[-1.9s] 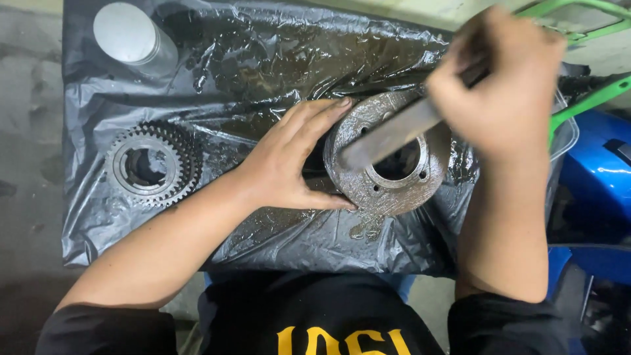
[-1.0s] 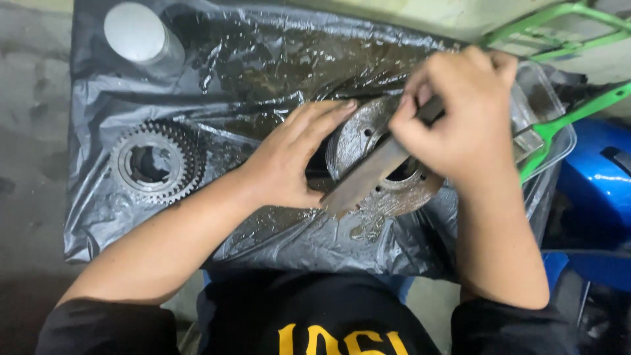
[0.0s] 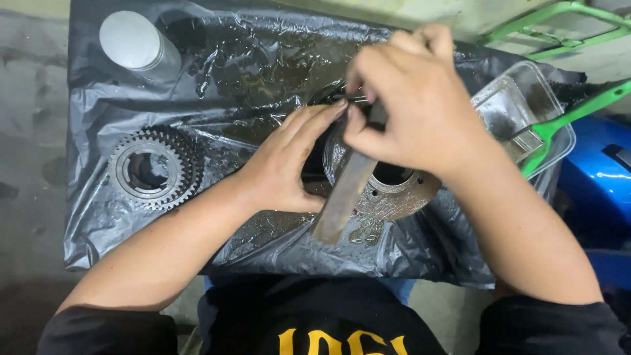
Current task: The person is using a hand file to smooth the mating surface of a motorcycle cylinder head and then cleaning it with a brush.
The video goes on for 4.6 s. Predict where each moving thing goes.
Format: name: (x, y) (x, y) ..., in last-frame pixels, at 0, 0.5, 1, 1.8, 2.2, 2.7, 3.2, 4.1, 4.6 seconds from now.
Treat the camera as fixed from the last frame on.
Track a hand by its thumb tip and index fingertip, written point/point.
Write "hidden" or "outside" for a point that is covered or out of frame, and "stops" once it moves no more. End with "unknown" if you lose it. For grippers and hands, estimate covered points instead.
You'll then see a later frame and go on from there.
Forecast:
flat metal hand file: (354, 173) (381, 120) (361, 169) (359, 182) (355, 183) (389, 124) (390, 117) (353, 159) (380, 117)
right hand: (360, 110)/(362, 94) (403, 55)/(406, 31) (369, 109)/(364, 78) (358, 120)/(361, 107) (356, 118)/(362, 113) (413, 59)/(411, 44) (418, 58)/(412, 38) (364, 96)/(365, 77) (407, 59)/(401, 43)

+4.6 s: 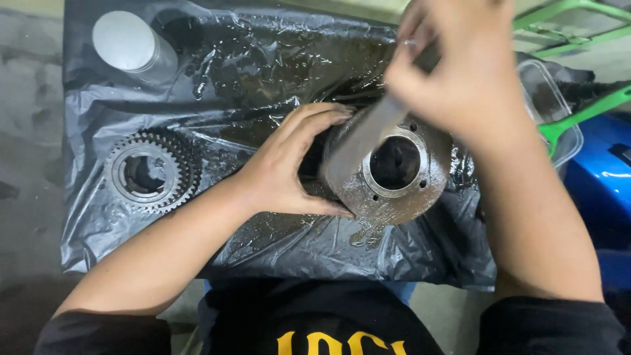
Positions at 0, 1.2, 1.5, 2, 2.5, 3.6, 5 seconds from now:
flat metal hand file: (381, 118) (407, 97) (392, 127) (425, 88) (417, 118) (395, 114) (423, 171)
right hand: (409, 59)/(403, 42) (444, 34)/(444, 28) (416, 74)/(417, 66) (477, 30)/(478, 41) (466, 71)/(466, 69) (438, 66)/(442, 65) (469, 127)/(477, 116)

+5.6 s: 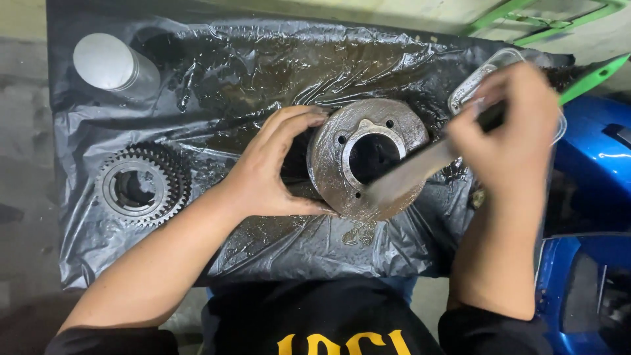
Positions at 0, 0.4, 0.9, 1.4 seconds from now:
flat metal hand file: (434, 158) (438, 147) (400, 192) (411, 188)
right hand: (474, 115)/(482, 102) (477, 100)/(490, 85) (428, 140)/(430, 129) (441, 138)/(441, 127)

